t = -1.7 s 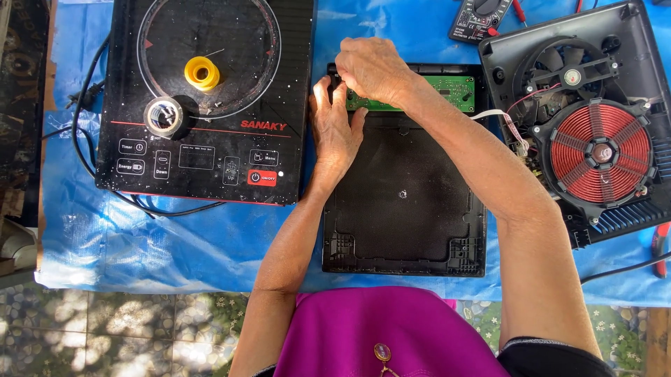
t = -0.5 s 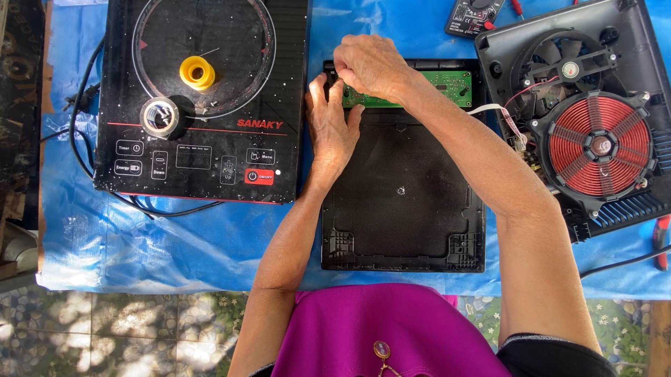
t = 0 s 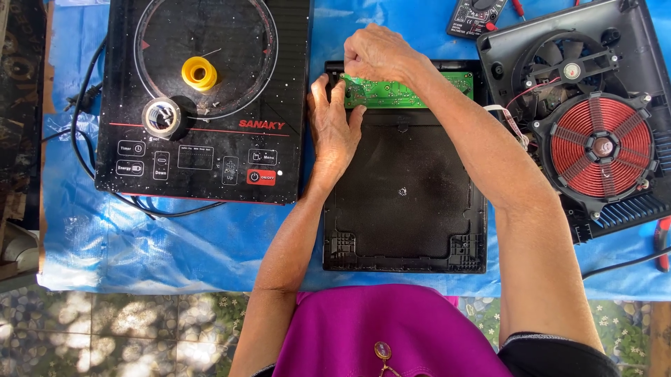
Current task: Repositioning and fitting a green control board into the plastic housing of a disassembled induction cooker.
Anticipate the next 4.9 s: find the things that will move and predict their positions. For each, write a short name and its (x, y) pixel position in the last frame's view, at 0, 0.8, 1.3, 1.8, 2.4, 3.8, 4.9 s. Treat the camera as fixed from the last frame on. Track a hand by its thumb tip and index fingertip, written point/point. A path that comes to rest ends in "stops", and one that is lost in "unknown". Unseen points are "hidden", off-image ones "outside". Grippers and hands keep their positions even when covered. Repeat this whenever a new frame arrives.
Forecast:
left hand: (360, 107)/(344, 84) (358, 107)/(340, 99) (356, 107)/(346, 84) (356, 108)/(345, 85) (353, 107)/(341, 86) stops

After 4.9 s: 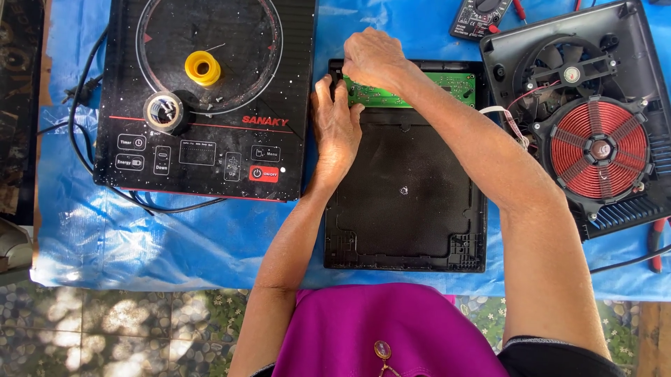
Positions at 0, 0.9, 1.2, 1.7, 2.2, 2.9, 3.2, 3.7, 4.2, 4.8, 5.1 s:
clear-handled tester screwdriver: hidden (398, 147) (401, 172) (412, 214) stops
left hand: (356, 105)/(343, 84) (356, 104)/(341, 85) (355, 104)/(342, 84) (354, 105)/(340, 86) (344, 107)/(341, 88) (345, 107)/(344, 94) stops
right hand: (354, 65)/(360, 72) (393, 117)/(382, 112) (390, 136)/(388, 142) (361, 75)/(359, 63) (351, 76)/(353, 72) (369, 66)/(362, 66) (362, 60)/(356, 61) (356, 71)/(355, 69) (349, 67)/(350, 70) (350, 67)/(349, 69) (362, 65)/(356, 67)

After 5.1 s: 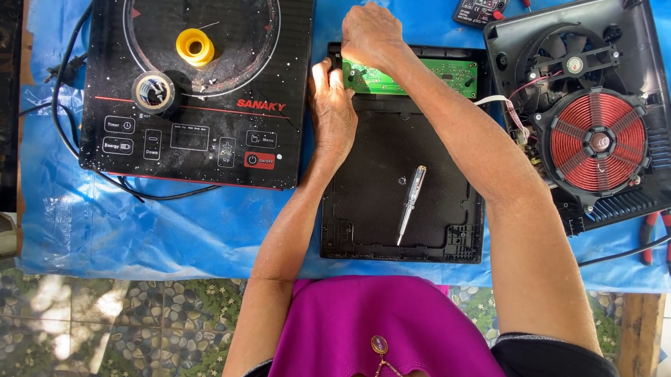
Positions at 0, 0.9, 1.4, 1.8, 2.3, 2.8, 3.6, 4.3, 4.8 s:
left hand: (344, 91)/(342, 79) (343, 92)/(339, 88) (341, 91)/(342, 78) (342, 87)/(344, 82) (375, 115)/(382, 89) (390, 114)/(383, 87) (389, 81)/(390, 71) stops
right hand: (362, 49)/(356, 51) (362, 52)/(358, 57) (365, 53)/(364, 60) (378, 79)/(377, 82) (377, 68)/(376, 71) (375, 65)/(371, 66) (383, 52)/(382, 52) (354, 51)/(352, 52) (354, 46)/(350, 50)

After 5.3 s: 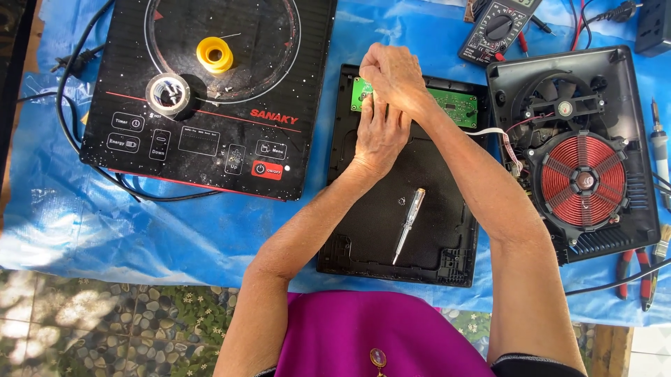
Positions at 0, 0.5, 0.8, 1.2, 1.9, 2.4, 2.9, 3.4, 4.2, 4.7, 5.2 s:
left hand: (397, 106)/(402, 101) (398, 113)/(399, 99) (398, 114)/(399, 99) (400, 113)/(401, 97) (397, 113)/(401, 100) (397, 123)/(403, 106) (398, 118)/(405, 105) (399, 116)/(406, 103) (396, 115)/(403, 104) (397, 112)/(404, 103) (393, 111)/(403, 96)
right hand: (374, 73)/(370, 79) (374, 71)/(369, 79) (374, 75)/(367, 81) (366, 74)/(362, 79) (368, 76)/(362, 79) (368, 74)/(364, 80) (373, 73)/(373, 81) (359, 75)/(369, 77) (375, 73)/(370, 78) (367, 72)/(366, 78) (446, 81)/(455, 87)

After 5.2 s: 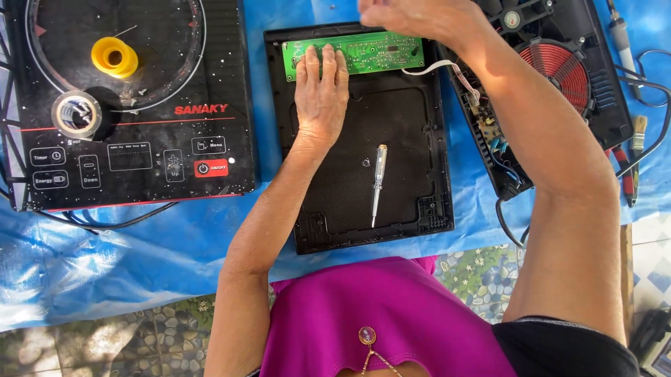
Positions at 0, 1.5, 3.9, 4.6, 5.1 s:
left hand: (333, 70)/(337, 51) (341, 84)/(344, 64) unknown
right hand: (371, 21)/(384, 25) (287, 41)/(285, 37) (456, 26)/(453, 34) stops

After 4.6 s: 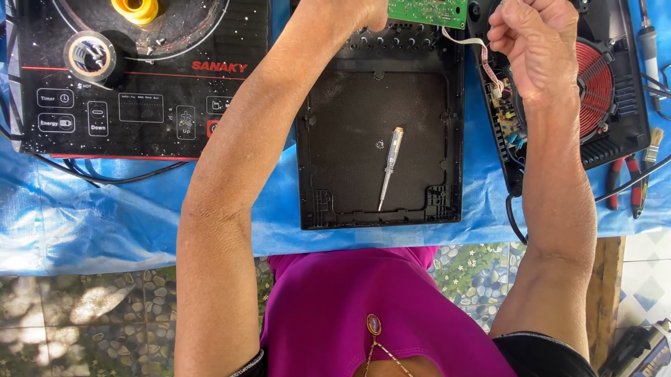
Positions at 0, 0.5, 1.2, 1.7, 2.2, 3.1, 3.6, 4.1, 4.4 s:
right hand: (504, 7)/(500, 15) (501, 7)/(500, 13) (457, 17)/(457, 21) (452, 17)/(452, 19) (467, 9)/(464, 16) (446, 70)/(452, 62) (448, 73)/(452, 69) (449, 73)/(452, 71) (451, 76)/(455, 76)

